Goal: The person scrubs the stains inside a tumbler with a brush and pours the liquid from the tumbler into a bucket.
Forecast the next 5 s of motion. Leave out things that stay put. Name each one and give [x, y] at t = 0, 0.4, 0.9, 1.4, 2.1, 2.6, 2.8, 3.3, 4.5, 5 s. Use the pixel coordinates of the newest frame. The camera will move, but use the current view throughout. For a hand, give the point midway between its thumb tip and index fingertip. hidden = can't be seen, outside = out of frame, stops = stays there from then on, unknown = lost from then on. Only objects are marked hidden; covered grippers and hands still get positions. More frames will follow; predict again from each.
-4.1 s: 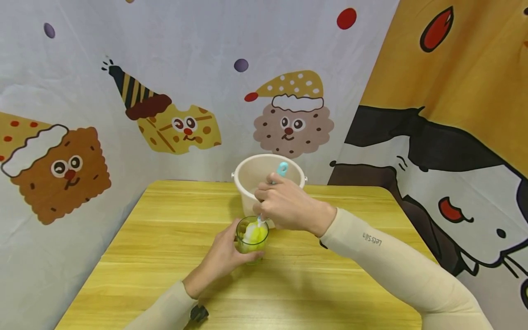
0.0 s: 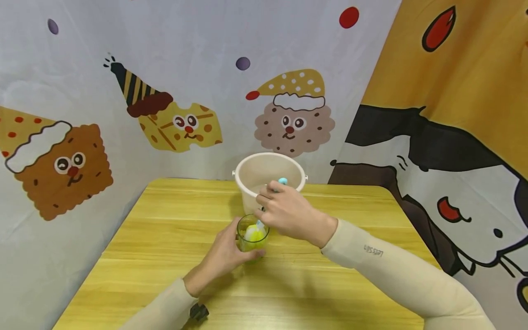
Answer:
right hand: [267, 212] [266, 212] [259, 213] [255, 209] [259, 210] [260, 211] [262, 210] [262, 215] stops

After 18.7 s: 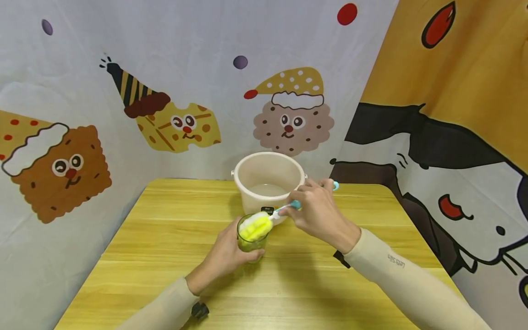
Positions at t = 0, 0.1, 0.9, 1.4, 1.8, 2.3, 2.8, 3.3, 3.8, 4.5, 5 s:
yellow and white sponge brush with blue handle: [287, 207] [288, 207] [293, 213] [294, 214] [301, 212] [307, 214] [316, 216] [333, 218] [340, 222] [346, 227] [346, 227]
right hand: [284, 211] [285, 212] [291, 217] [294, 217] [304, 214] [313, 215] [325, 219] [340, 220] [347, 224] [352, 228] [352, 229]

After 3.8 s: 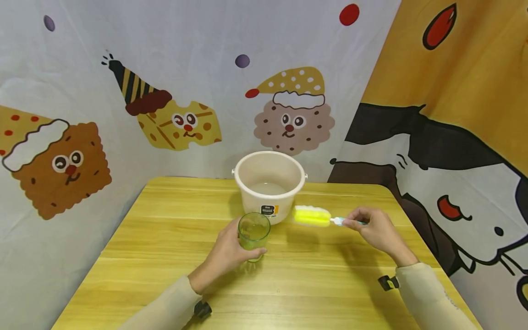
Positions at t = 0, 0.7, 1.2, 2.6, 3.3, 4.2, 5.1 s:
yellow and white sponge brush with blue handle: [340, 222] [345, 226] [346, 227] [345, 231] stops
right hand: [347, 224] [352, 228] [352, 229] [351, 229] [340, 211] [321, 191] [301, 176]

